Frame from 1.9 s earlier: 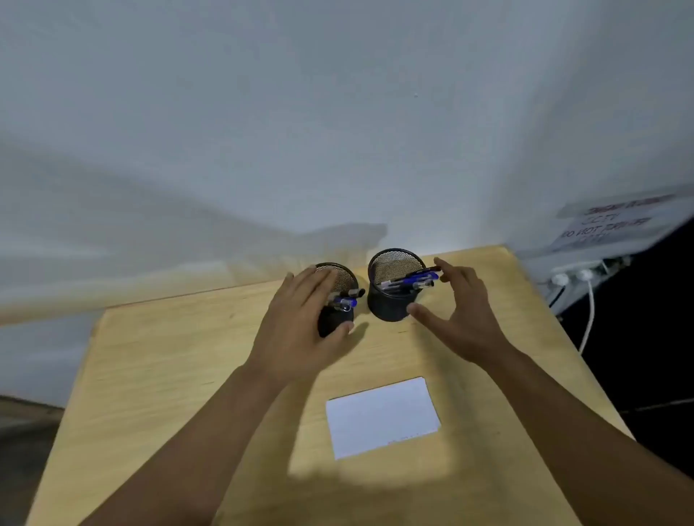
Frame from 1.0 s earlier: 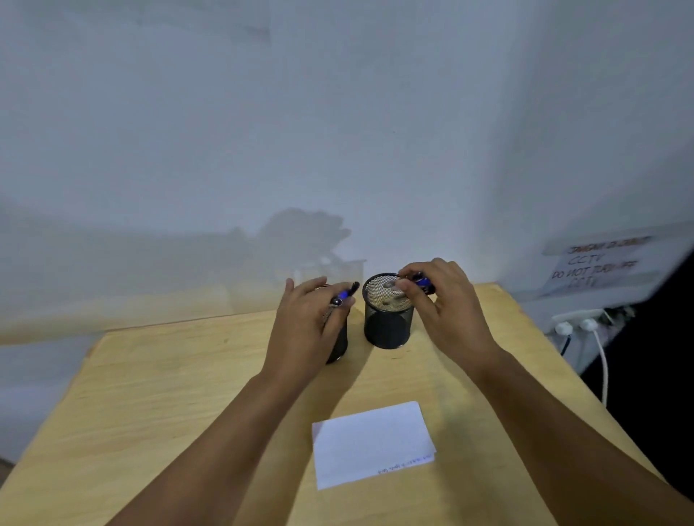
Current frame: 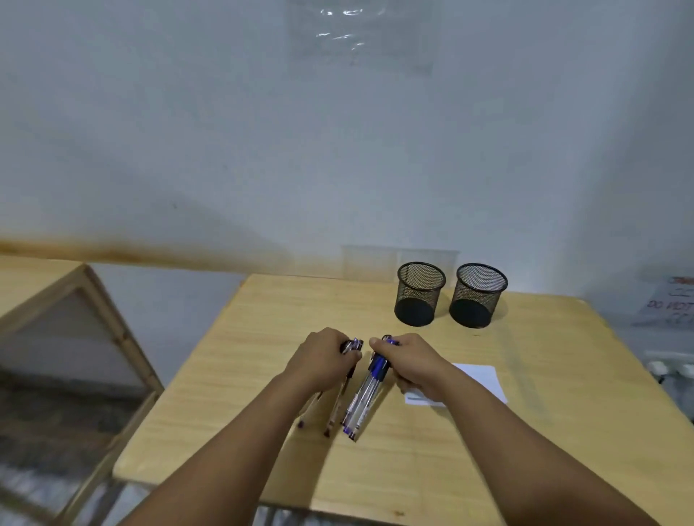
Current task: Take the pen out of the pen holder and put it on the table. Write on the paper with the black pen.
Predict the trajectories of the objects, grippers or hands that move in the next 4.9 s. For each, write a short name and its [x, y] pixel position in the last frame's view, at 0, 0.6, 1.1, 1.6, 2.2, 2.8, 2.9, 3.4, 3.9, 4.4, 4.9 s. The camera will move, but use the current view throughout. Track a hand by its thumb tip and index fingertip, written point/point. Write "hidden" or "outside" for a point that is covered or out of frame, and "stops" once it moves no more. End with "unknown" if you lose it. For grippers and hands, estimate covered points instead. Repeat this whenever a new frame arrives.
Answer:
bunch of black and blue pens: [337, 386] [329, 388] [326, 386] [326, 382] stops
bunch of black and blue pens: [368, 390] [354, 394] [351, 395] hidden hidden hidden hidden hidden hidden hidden hidden
black pen: hidden hidden hidden [396, 346] [469, 342] [517, 334] [498, 337] [468, 357] [486, 363] [469, 361] [466, 360]
black pen cap: hidden hidden hidden hidden [430, 366] [404, 374] [407, 383] [381, 361] stops
left hand: [359, 349]/[348, 366] [353, 381]/[357, 362] [351, 382]/[354, 363] [369, 365]/[378, 357] [429, 366]/[435, 366] [405, 376]/[408, 382] [404, 387]/[409, 394] [390, 368]/[384, 377] [420, 420]/[418, 406] [420, 423]/[420, 413] [422, 424]/[420, 415]
right hand: [370, 338]/[381, 359] [383, 371]/[365, 377] [372, 387]/[361, 385] [404, 363]/[398, 362] [442, 359]/[440, 353] [487, 335]/[482, 340] [468, 337]/[463, 341] [442, 360]/[437, 363] [456, 364]/[452, 363] [435, 370]/[437, 363] [435, 367]/[438, 364]

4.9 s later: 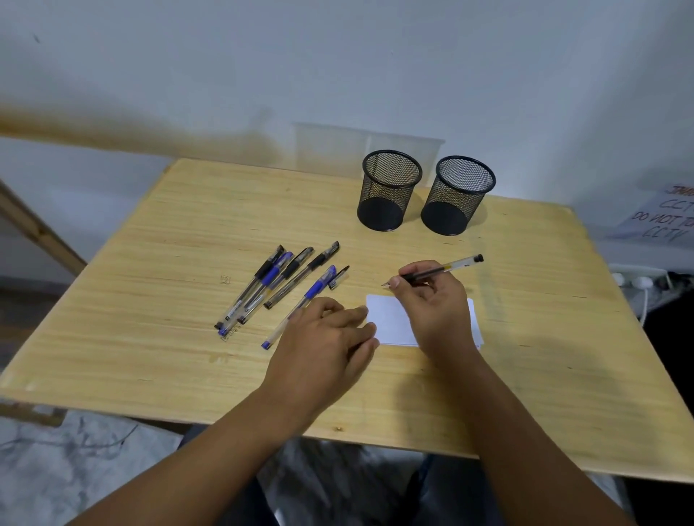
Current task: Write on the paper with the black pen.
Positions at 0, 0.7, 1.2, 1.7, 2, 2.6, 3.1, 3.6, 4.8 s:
black pen: [433, 272] [442, 279] [441, 272] [428, 276] [423, 279] [419, 280] [424, 281] stops
right hand: [396, 279]/[400, 275] [404, 285]/[408, 280] [400, 279]/[405, 269] [385, 285]/[395, 287] [381, 284]/[392, 293] [374, 287]/[386, 291] [378, 286]/[391, 296] [378, 288]/[387, 295] [383, 288]/[393, 293]

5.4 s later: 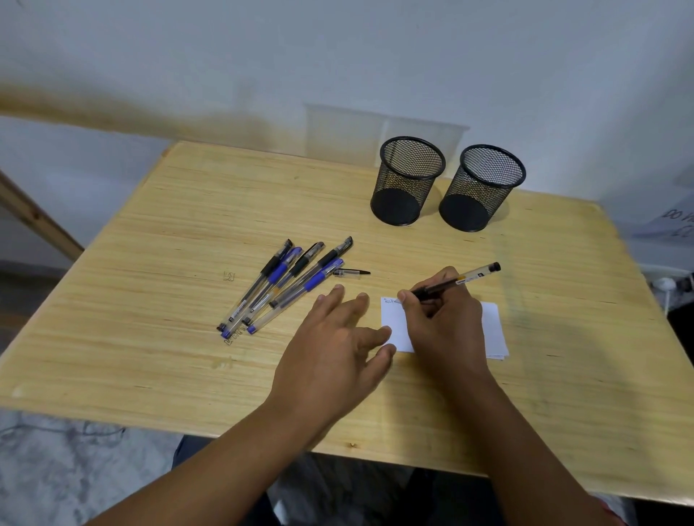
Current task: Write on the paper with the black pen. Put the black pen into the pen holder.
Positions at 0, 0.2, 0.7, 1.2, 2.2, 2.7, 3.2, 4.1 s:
black pen: [449, 284] [451, 283] [457, 283] [466, 283] [519, 305] [528, 320] [492, 319] [473, 241]
black pen cap: [351, 272] [351, 272] [351, 272] [351, 272] [361, 275] [386, 281] [411, 317] [436, 294]
left hand: [392, 345]/[391, 326] [392, 346]/[391, 327] [392, 346]/[391, 328] [393, 344]/[392, 327] [357, 287]/[362, 266] [370, 284]/[380, 275] [389, 322]/[401, 310] [440, 307]/[453, 286]
right hand: [402, 289]/[413, 297] [402, 287]/[414, 296] [406, 286]/[415, 296] [417, 282]/[424, 289] [469, 304]/[473, 309] [475, 317]/[480, 311] [442, 329]/[453, 318] [451, 275]/[450, 261]

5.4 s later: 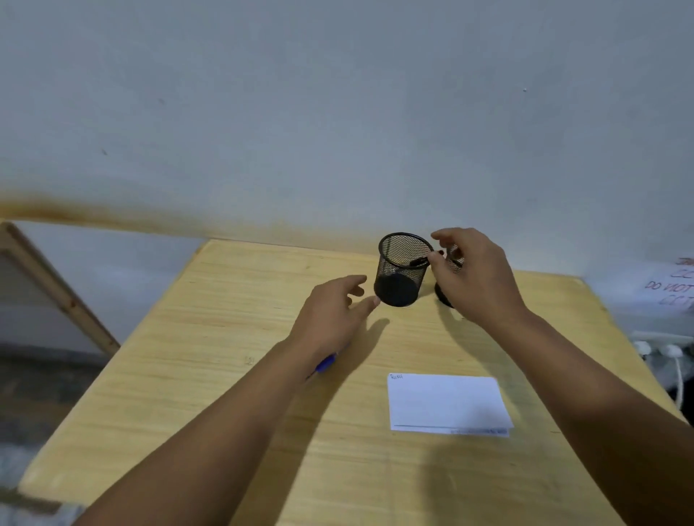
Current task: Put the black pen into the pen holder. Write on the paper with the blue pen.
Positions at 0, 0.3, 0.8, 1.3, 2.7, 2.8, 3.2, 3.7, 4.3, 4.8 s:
blue pen: [323, 365] [323, 365] [312, 378] [354, 388] [419, 413] [418, 409] [449, 456] [487, 413] [463, 364] [459, 364]
blue pen cap: hidden hidden hidden [383, 338] [398, 381] [394, 374] [365, 380] [357, 370] [348, 358] [348, 358]
left hand: [378, 297]/[366, 276] [318, 359]/[323, 349] [278, 398]/[282, 396] [326, 426]/[334, 423] [394, 375]/[402, 371] [392, 369]/[400, 365] [369, 354]/[371, 341] [391, 379]/[388, 369] [404, 415]/[391, 372] [406, 417]/[391, 373]
right hand: [432, 252]/[433, 235] [375, 323]/[365, 314] [348, 351]/[344, 344] [377, 346]/[383, 326] [401, 394]/[407, 417] [399, 391]/[406, 416] [435, 414]/[430, 390] [443, 390]/[444, 362] [421, 366]/[422, 360] [417, 366]/[430, 371]

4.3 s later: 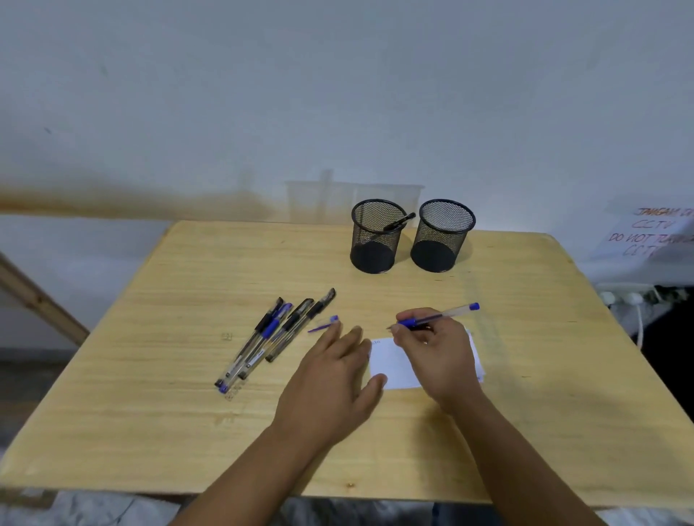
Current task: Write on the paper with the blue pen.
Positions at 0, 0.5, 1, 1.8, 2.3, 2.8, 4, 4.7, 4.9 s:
right hand: [397, 326]/[398, 320] [394, 326]/[406, 330] [390, 328]/[402, 331] [391, 331]/[403, 330] [392, 330]/[405, 330] [393, 330]/[406, 329] [397, 330]/[409, 328] stops

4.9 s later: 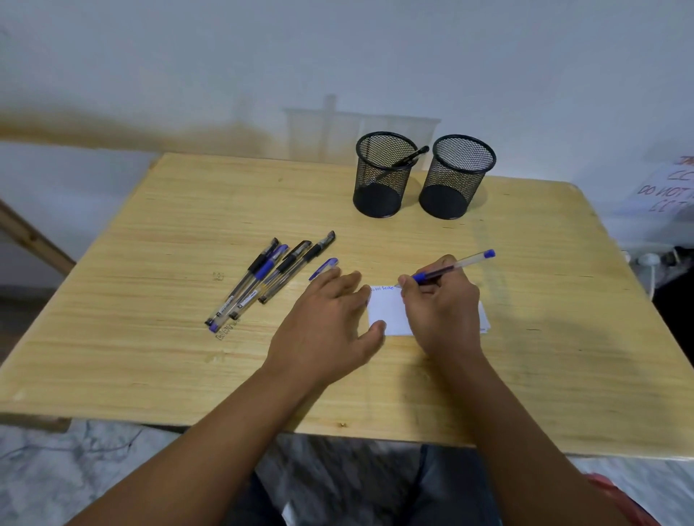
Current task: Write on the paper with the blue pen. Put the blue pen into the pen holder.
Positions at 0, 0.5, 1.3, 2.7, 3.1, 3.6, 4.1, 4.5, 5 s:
blue pen: [448, 268] [454, 267] [505, 280] [457, 255] [449, 245] [468, 184] [430, 147] [401, 150] hidden
blue pen cap: [324, 268] [324, 268] [332, 265] [383, 247] [380, 234] [412, 208] hidden hidden hidden
left hand: [385, 321]/[371, 279] [383, 321]/[369, 279] [338, 269]/[334, 248] [368, 243]/[372, 243] [374, 231]/[369, 225] [400, 213]/[399, 217] [403, 176]/[373, 154] [389, 175]/[367, 156] [289, 271]/[298, 262]
right hand: [405, 275]/[418, 278] [411, 271]/[423, 274] [453, 279]/[453, 283] [406, 251]/[416, 247] [404, 237]/[406, 236] [442, 187]/[435, 193] [431, 141]/[443, 143] [419, 110]/[427, 113] [388, 160]/[382, 147]

